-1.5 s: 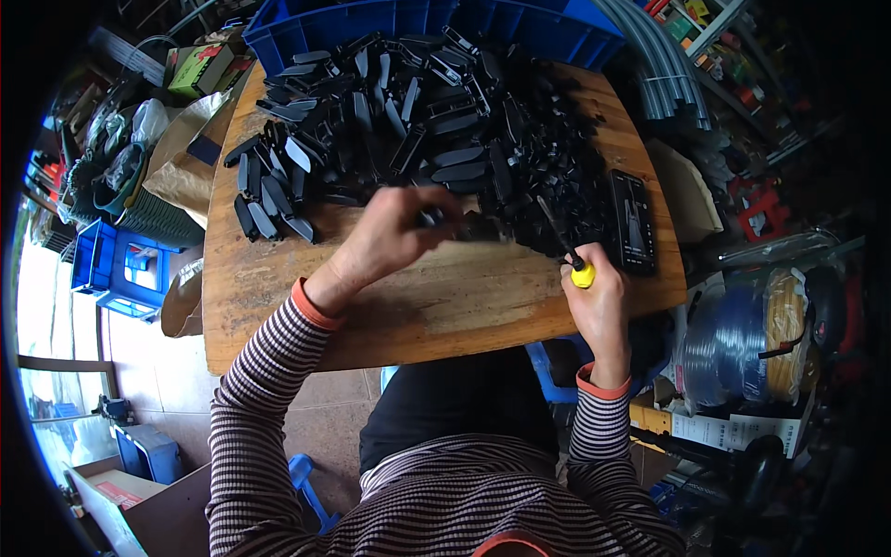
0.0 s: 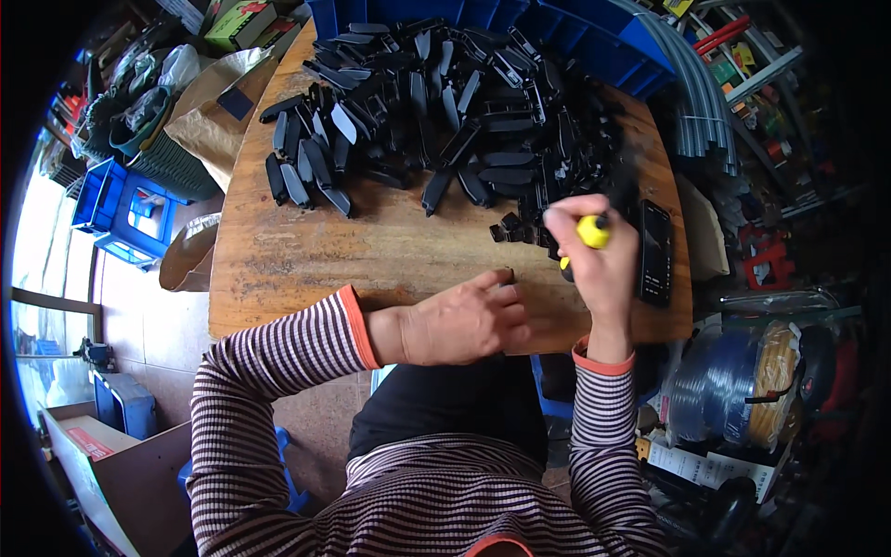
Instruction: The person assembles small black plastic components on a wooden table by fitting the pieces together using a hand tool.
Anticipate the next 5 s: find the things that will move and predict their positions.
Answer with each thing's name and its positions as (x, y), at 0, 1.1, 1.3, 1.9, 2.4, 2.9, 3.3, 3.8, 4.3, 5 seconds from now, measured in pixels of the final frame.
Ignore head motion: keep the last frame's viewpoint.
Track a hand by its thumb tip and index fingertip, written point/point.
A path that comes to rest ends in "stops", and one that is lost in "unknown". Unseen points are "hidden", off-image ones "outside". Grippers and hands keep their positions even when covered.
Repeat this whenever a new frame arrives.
yellow-handled screwdriver: (594, 230) (557, 263) (572, 274) (565, 281) (540, 273) (537, 270) (625, 223) (540, 243) (536, 244) (582, 271)
black plastic component: (505, 278) (447, 258) hidden hidden hidden hidden hidden hidden hidden hidden
black plastic component: (437, 191) (437, 191) (442, 190) (502, 270) (510, 275) (505, 272) (509, 273) hidden hidden hidden
black plastic component: hidden hidden hidden (456, 151) (456, 151) (456, 151) (456, 151) (456, 151) (456, 151) (500, 242)
left hand: (496, 341)/(511, 328) (469, 320)/(490, 311) (437, 231)/(453, 204) (471, 327)/(505, 305) (484, 329)/(504, 315) (487, 335)/(498, 317) (485, 330)/(511, 314) (441, 212)/(472, 195) (483, 78)/(497, 67) (477, 284)/(507, 272)
right hand: (541, 220)/(544, 216) (532, 263)/(548, 256) (548, 271)/(566, 266) (546, 275)/(561, 269) (531, 266)/(531, 253) (523, 259)/(525, 255) (561, 200)/(566, 201) (529, 241)/(538, 229) (530, 245)/(537, 234) (562, 257)/(573, 246)

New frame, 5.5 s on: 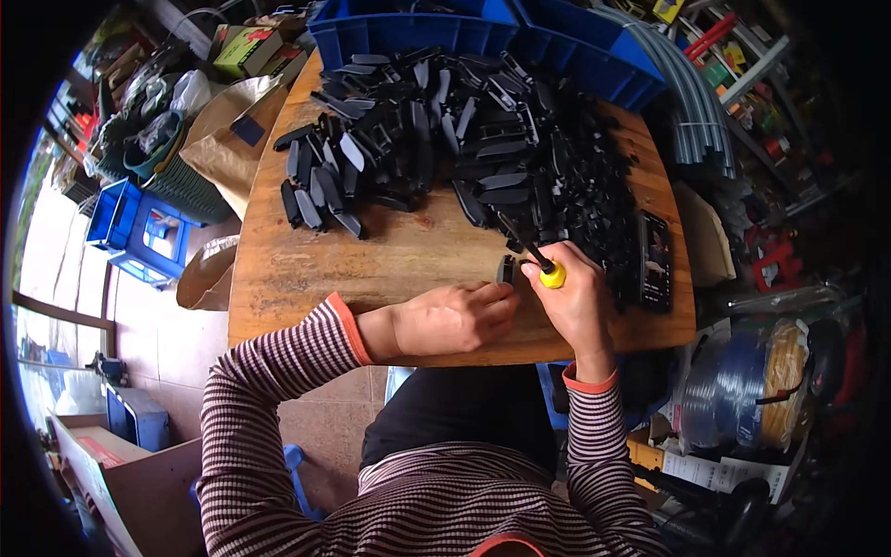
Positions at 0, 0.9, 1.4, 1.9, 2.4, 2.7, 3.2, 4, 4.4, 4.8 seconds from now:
yellow-handled screwdriver: (551, 273) (515, 283) (517, 278) (560, 225) (485, 194) (508, 171) (554, 252) (525, 267) (564, 223) (539, 192)
black plastic component: (471, 203) (471, 203) (471, 203) (471, 203) (471, 203) (468, 202) (474, 222) (497, 271) (499, 270) (510, 255)
left hand: (479, 326)/(504, 314) (475, 340)/(494, 324) (476, 337)/(498, 320) (479, 336)/(504, 317) (483, 298)/(509, 277) (461, 247)/(483, 223) (458, 230)/(478, 217) (482, 327)/(498, 312) (484, 327)/(500, 314) (499, 312)/(517, 298)
right hand: (529, 264)/(538, 254) (521, 274)/(517, 266) (514, 273)/(514, 262) (520, 209)/(527, 212) (479, 187)/(481, 175) (498, 176)/(501, 163) (531, 246)/(539, 236) (518, 265)/(516, 252) (522, 232)/(533, 225) (494, 192)/(506, 190)

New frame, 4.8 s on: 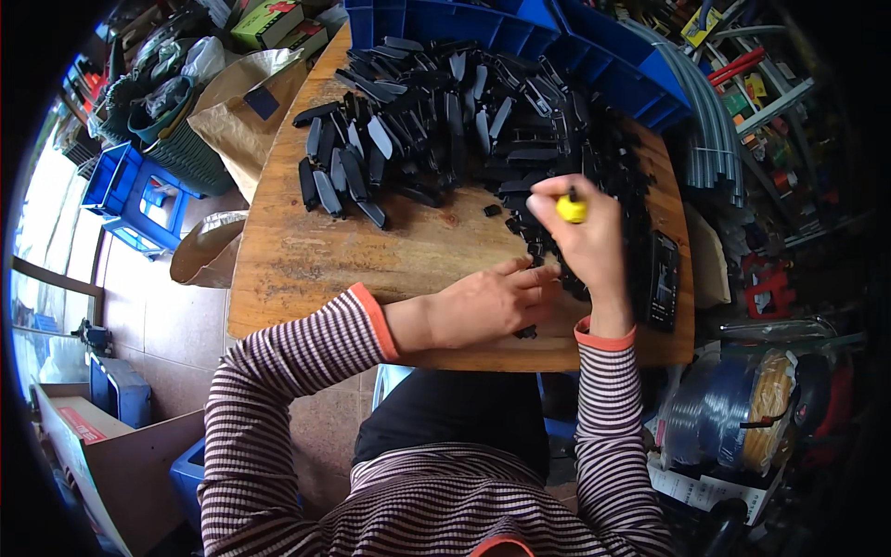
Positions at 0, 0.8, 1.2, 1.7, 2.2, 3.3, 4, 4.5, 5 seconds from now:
yellow-handled screwdriver: (572, 206) (583, 253) (567, 281) (551, 277) (645, 238) (467, 307) (579, 335) (578, 292) (560, 281)
black plastic component: (420, 195) (487, 263) (521, 277) (516, 273) (524, 270) hidden hidden hidden hidden
black plastic component: hidden hidden hidden hidden hidden (474, 189) (496, 270) (519, 273) (528, 276)
left hand: (515, 320)/(535, 307) (462, 250)/(488, 236) (497, 328)/(517, 316) (494, 334)/(513, 321) (507, 311)/(532, 299) (455, 183)/(478, 170) (448, 290)/(472, 266) (474, 321)/(502, 300) (503, 330)/(524, 311)
right hand: (528, 200)/(539, 200) (551, 250)/(562, 246) (545, 275)/(554, 264) (536, 266)/(539, 258) (608, 210)/(609, 213) (474, 308)/(466, 296) (550, 328)/(564, 319) (555, 283)/(564, 271) (548, 275)/(550, 263)

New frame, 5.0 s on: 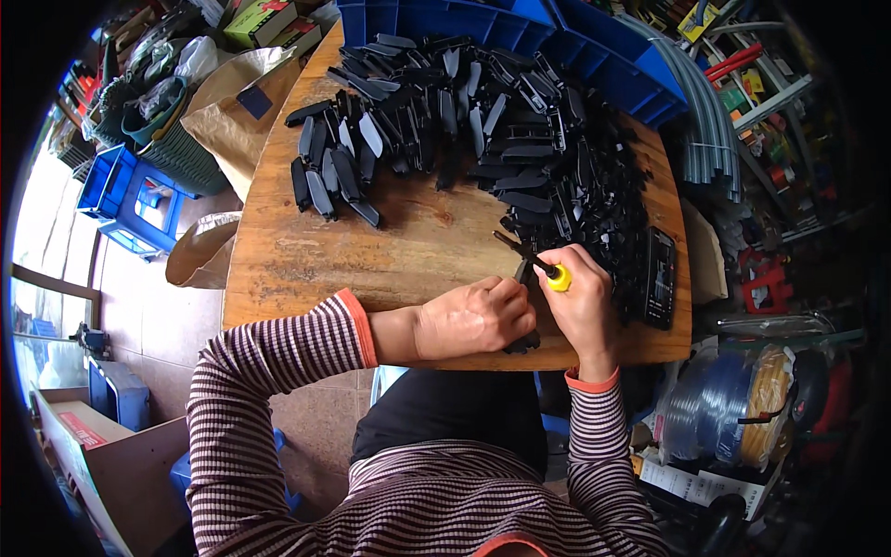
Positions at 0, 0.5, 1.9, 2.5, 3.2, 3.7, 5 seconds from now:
yellow-handled screwdriver: (557, 277) (598, 255) (535, 260) (559, 280) (528, 267) (509, 272) (559, 283)
black plastic component: hidden hidden hidden (481, 220) (497, 267) (497, 272) hidden
left hand: (499, 327)/(521, 308) (509, 348)/(519, 328) (422, 157)/(454, 140) (463, 240)/(481, 223) (494, 318)/(493, 290) (477, 326)/(487, 307) (372, 200)/(389, 189)
right hand: (545, 272)/(546, 259) (561, 259)/(565, 246) (537, 259)/(533, 248) (555, 278)/(566, 270) (514, 262)/(518, 252) (508, 271)/(510, 261) (546, 286)/(557, 273)

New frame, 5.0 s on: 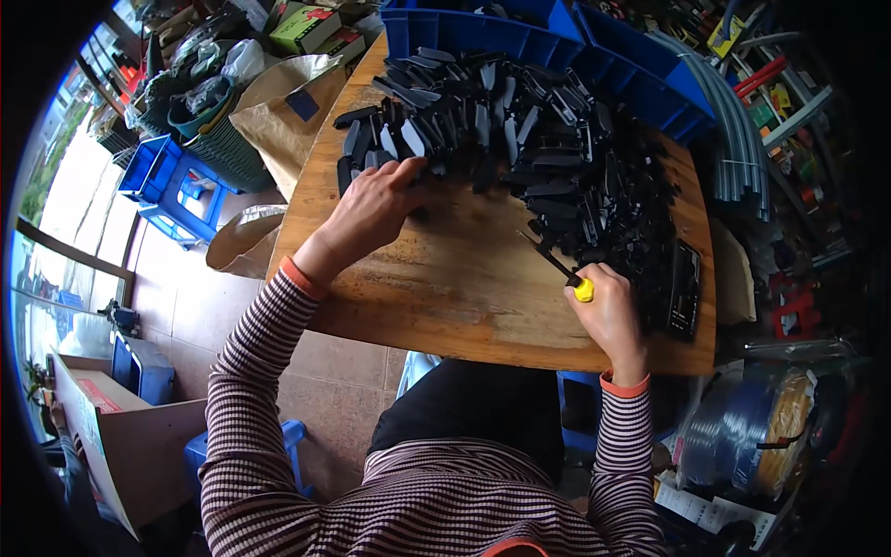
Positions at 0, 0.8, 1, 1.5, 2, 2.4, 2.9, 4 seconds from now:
yellow-handled screwdriver: (582, 288) (596, 284) (599, 286) (538, 281) (570, 222) (591, 292) (574, 294) (587, 294)
black plastic component: (415, 209) (516, 280) (523, 287) (523, 276) (523, 276) hidden hidden hidden
black plastic component: hidden (387, 191) (387, 191) (387, 191) (387, 191) (387, 191) (403, 184) (518, 281)
left hand: (408, 200)/(424, 191) (490, 308)/(503, 285) (491, 317)/(518, 288) (498, 333)/(525, 310) (497, 333)/(526, 308) (506, 308)/(534, 289) (385, 202)/(402, 190) (481, 327)/(506, 294)
right hand: (569, 291)/(580, 278) (582, 275)/(588, 266) (574, 277)/(581, 267) (538, 272)/(537, 264) (548, 215)/(551, 215) (575, 285)/(583, 282) (567, 295)/(575, 287) (570, 290)/(581, 281)

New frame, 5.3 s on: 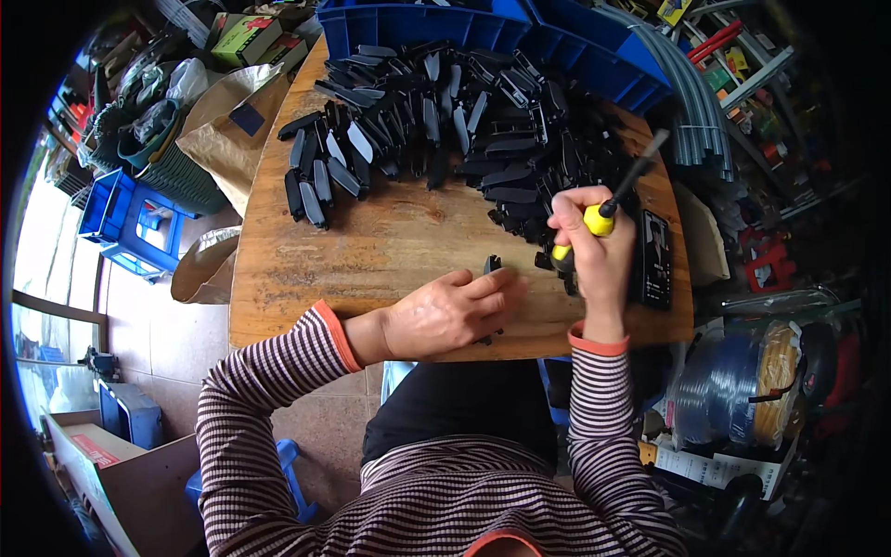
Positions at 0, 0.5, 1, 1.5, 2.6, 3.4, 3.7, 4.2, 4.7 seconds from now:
yellow-handled screwdriver: (599, 219) (554, 270) (528, 265) (532, 263) (553, 276) (520, 291) (543, 238) (559, 267) (567, 272)
black plastic component: hidden hidden hidden (453, 216) (491, 278) (494, 292) (497, 286) hidden hidden
black plastic component: (439, 167) (439, 167) (439, 167) (439, 167) (439, 167) (439, 167) (439, 167) (439, 167) (462, 240)
left hand: (477, 324)/(504, 302) (423, 40)/(425, 18) (374, 91)/(394, 73) (453, 232)/(473, 199) (464, 330)/(497, 294) (467, 340)/(492, 321) (468, 339)/(495, 319) (464, 258)/(481, 238) (455, 247)/(457, 226)
right hand: (548, 207)/(554, 211) (544, 271)/(549, 260) (523, 271)/(532, 257) (523, 270)/(533, 256) (533, 273)/(543, 268) (505, 288)/(507, 279) (504, 232)/(508, 228) (545, 267)/(552, 252) (546, 271)/(559, 262)

